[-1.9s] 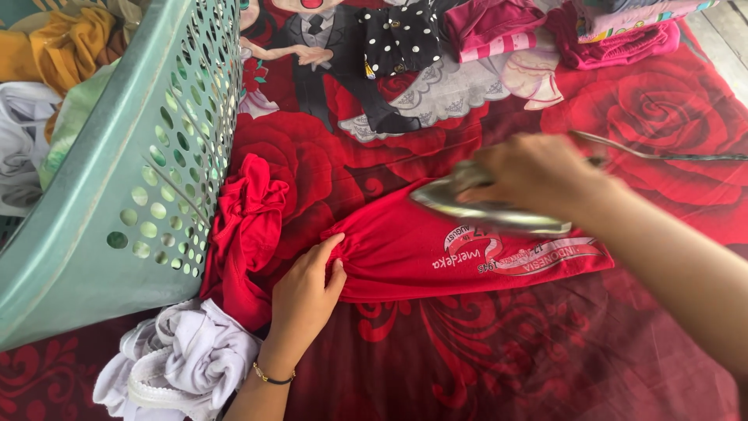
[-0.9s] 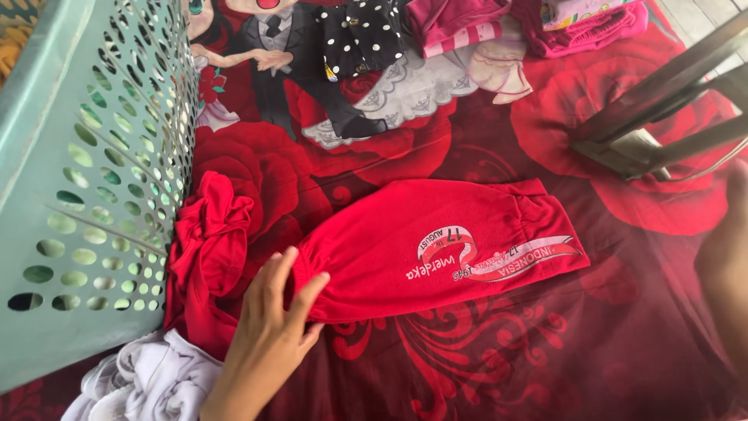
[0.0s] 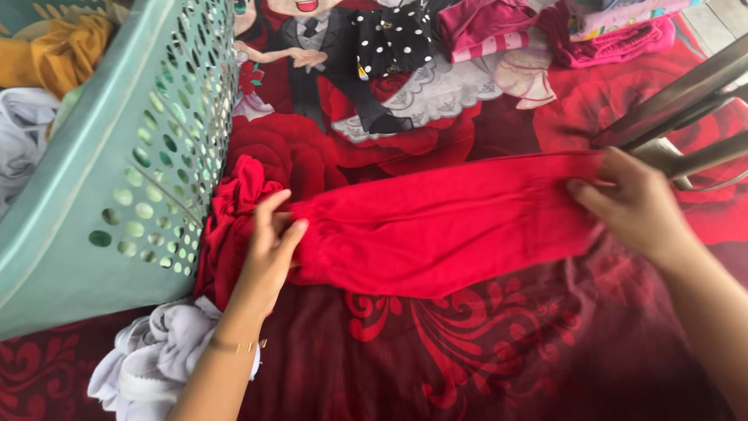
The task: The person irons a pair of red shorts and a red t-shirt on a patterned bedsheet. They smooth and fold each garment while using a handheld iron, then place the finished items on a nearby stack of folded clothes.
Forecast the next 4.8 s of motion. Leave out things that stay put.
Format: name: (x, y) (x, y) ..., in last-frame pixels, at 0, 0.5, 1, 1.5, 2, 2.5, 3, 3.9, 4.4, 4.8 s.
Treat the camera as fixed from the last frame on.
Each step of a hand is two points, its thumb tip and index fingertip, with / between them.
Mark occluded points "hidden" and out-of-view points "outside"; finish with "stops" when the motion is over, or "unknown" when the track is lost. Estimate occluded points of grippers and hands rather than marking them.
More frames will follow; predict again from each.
metal clothes iron: (684, 123) (675, 137) (501, 170) (402, 220) (421, 226) (438, 261) (450, 253) (642, 160) (679, 97) (655, 101)
red shorts with white print: (442, 225) (435, 226) (433, 235) (431, 246) (433, 248) (430, 227) (430, 225) (435, 228) stops
left hand: (301, 227)/(287, 197) (327, 230)/(311, 210) (321, 236)/(301, 215) (323, 241)/(300, 209) (324, 243)/(303, 210) (320, 243)/(303, 211) (315, 240)/(300, 210) (320, 241)/(305, 212) (319, 239)/(303, 209) (339, 245)/(333, 219)
right hand: (577, 187)/(578, 170) (740, 137)/(705, 140) (515, 175)/(514, 159) (368, 226)/(396, 190) (382, 235)/(417, 206) (401, 264)/(428, 234) (412, 260)/(441, 223) (633, 133)/(678, 132) (719, 97)/(706, 106) (694, 177)/(688, 177)

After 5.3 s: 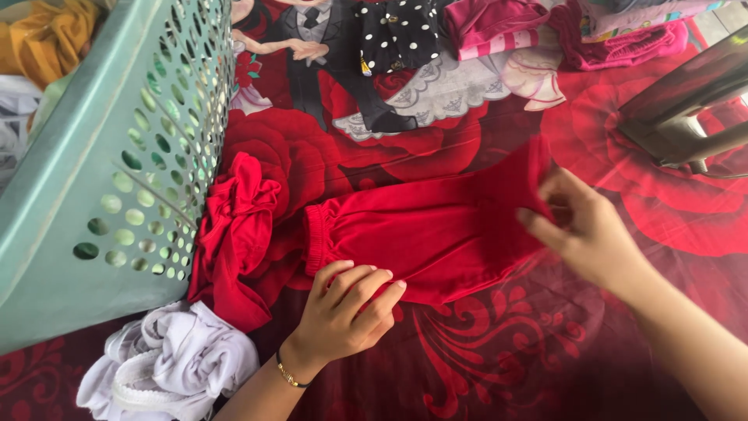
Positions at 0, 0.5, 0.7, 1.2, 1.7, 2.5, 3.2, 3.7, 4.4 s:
metal clothes iron: (692, 111) (692, 111) (692, 111) (692, 111) (692, 111) (692, 111) (633, 148) (595, 171) (428, 225)
red shorts with white print: (432, 234) (400, 238) (400, 239) (438, 283) (441, 249) (423, 229) (427, 236) (427, 236) (414, 257)
left hand: (386, 296)/(399, 281) (418, 319)/(440, 291) (421, 316)/(446, 265) (383, 327)/(415, 299) (381, 281)/(398, 266) (367, 236)/(339, 195) (360, 238)/(349, 205) (405, 311)/(378, 315) (371, 279)/(356, 280)
right hand: (522, 218)/(535, 206) (481, 186)/(455, 168) (483, 201)/(440, 180) (546, 369)/(523, 341) (504, 263)/(487, 257) (493, 243)/(497, 169) unknown

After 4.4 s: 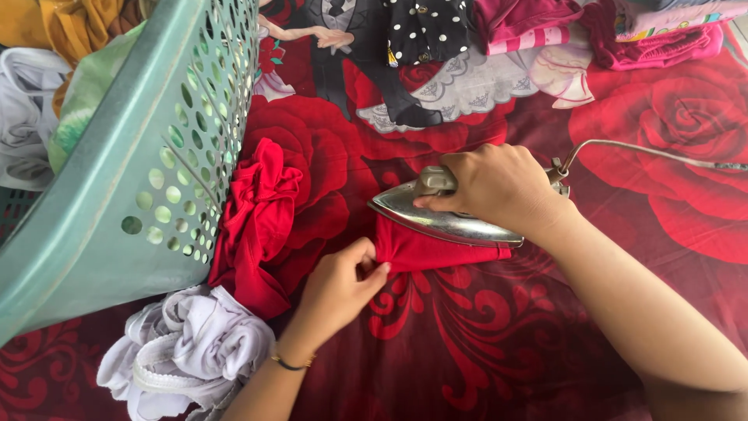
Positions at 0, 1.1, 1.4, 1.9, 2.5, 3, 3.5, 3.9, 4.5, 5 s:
metal clothes iron: (458, 210) (481, 237) (440, 243) (494, 253) (468, 264) (575, 269) (687, 206) (675, 186) (482, 179) (584, 190)
red shorts with white print: (438, 243) (435, 229) (435, 229) (435, 229) (435, 229) (445, 226) (493, 129) (503, 178) (496, 184) (496, 184)
left hand: (387, 266)/(372, 266) (394, 317)/(377, 344) (391, 335)/(366, 357) (353, 281)/(373, 298) (316, 229)/(341, 253) (412, 202)/(393, 179) (456, 164)/(444, 131) (463, 247)/(479, 207) (479, 266)/(485, 260) (401, 172)/(384, 153)
right hand: (417, 208)/(454, 177) (431, 242)/(446, 215) (385, 260)/(421, 229) (446, 261)/(474, 231) (421, 273)/(449, 239) (513, 257)/(547, 223) (643, 182)/(658, 169) (645, 165)/(669, 156) (426, 201)/(458, 171) (529, 194)/(571, 177)

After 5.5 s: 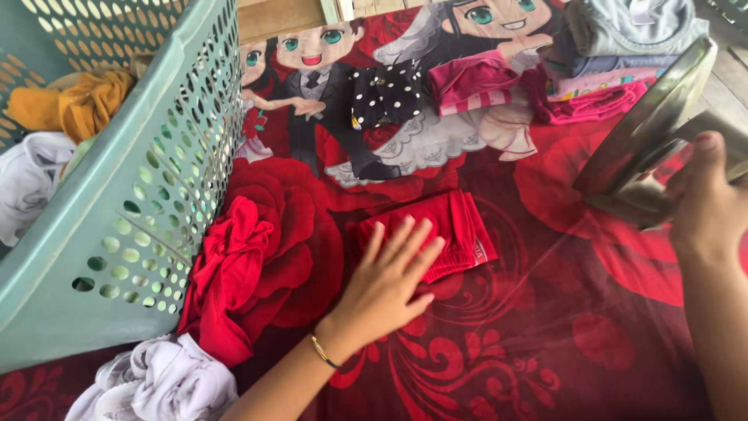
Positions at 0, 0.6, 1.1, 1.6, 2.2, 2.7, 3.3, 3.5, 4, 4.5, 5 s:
metal clothes iron: (654, 146) (679, 175) (668, 173) (659, 166) (676, 155) (666, 179) (652, 198) (652, 203) (655, 197) (673, 181) (678, 158)
red shorts with white print: (427, 237) (437, 227) (421, 122) (414, 173) (408, 192) (408, 192) (408, 192) (408, 192) (408, 192) (403, 192) (460, 65)
folded pink and striped clothes: (472, 82) (472, 82) (472, 82) (472, 82) (473, 80) (410, 178) (397, 165) (313, 100) (302, 120) stops
left hand: (432, 292)/(438, 237) (442, 266)/(455, 229) (400, 167)/(402, 129) (428, 197)/(435, 177) (462, 83)/(461, 95) (386, 195)/(390, 191) (367, 186)/(374, 176) (292, 131)/(299, 125) (285, 135)/(274, 124) (420, 225)/(431, 183) (462, 76)/(479, 34)
right hand: (699, 149)/(676, 170) (715, 198)/(688, 203) (708, 210)/(672, 227) (717, 206)/(678, 227) (710, 203)/(686, 216) (705, 208)/(674, 225) (713, 216)/(685, 230) (712, 212)/(679, 229) (716, 223)/(693, 236) (711, 215)/(681, 231) (705, 204)/(682, 224)

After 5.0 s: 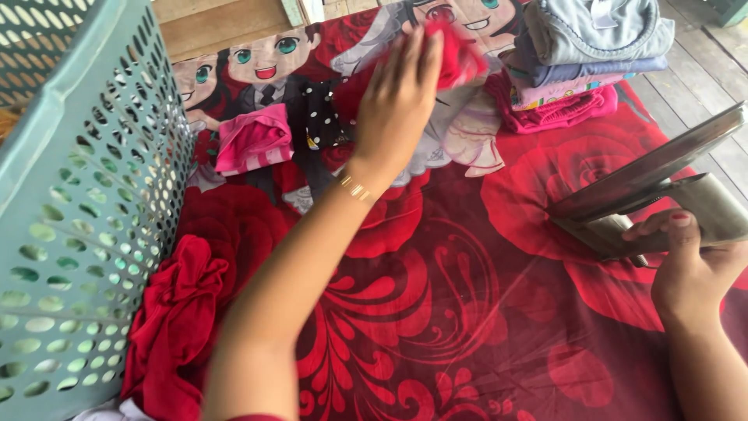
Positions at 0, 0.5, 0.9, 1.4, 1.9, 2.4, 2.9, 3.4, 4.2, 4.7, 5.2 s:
metal clothes iron: (649, 196) (657, 187) (710, 226) (670, 230) (635, 282) stops
red shorts with white print: (415, 72) (431, 89) (438, 90) (419, 107) stops
red t-shirt: (175, 322) (175, 322) (175, 322) (175, 322) (167, 328) outside (381, 306) (355, 300) (361, 303) (385, 314) (400, 329)
left hand: (422, 82)/(434, 37) (439, 114)/(459, 92) (444, 123)/(462, 90) (422, 148)/(454, 112) (215, 250)/(214, 234) (282, 305)/(289, 283) (355, 279)/(340, 252) (443, 325)/(436, 315) (340, 225)/(352, 236) (405, 283)/(388, 263) (389, 290)/(378, 277)
right hand: (684, 216)/(661, 234) (682, 214)/(664, 220) (690, 212)/(670, 213) (687, 215)/(679, 205) unknown

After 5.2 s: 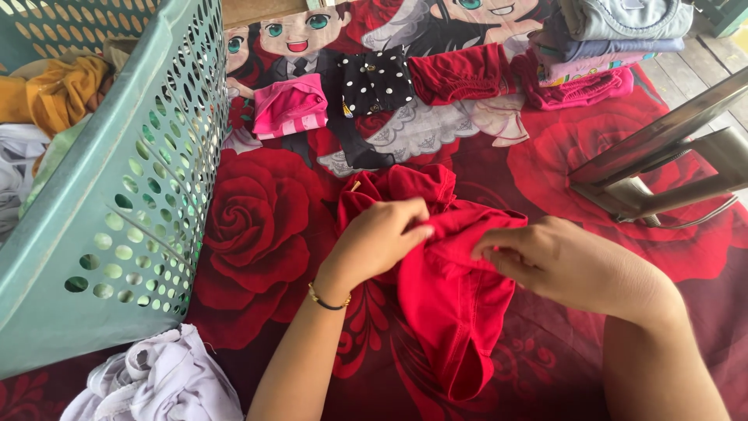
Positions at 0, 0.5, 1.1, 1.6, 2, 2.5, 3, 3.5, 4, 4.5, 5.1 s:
red t-shirt: (444, 263) (448, 249) (563, 275) (437, 211) (388, 266) (514, 296) (533, 277) (473, 257) (433, 194) (544, 203) (452, 215)
left hand: (429, 237)/(417, 227) (438, 201)/(441, 204) (568, 402)/(543, 400) (483, 279)/(492, 262) (448, 278)/(463, 256) (470, 399)/(492, 368) unknown
right hand: (489, 265)/(470, 249) (452, 241)/(417, 219) (563, 149)/(511, 139) (510, 180)/(495, 172) (490, 220)/(481, 206) (481, 289)/(473, 269) (453, 270)/(442, 240) (438, 284)/(421, 249) (646, 169)/(653, 163) (717, 14)/(715, 12) (442, 290)/(411, 269)

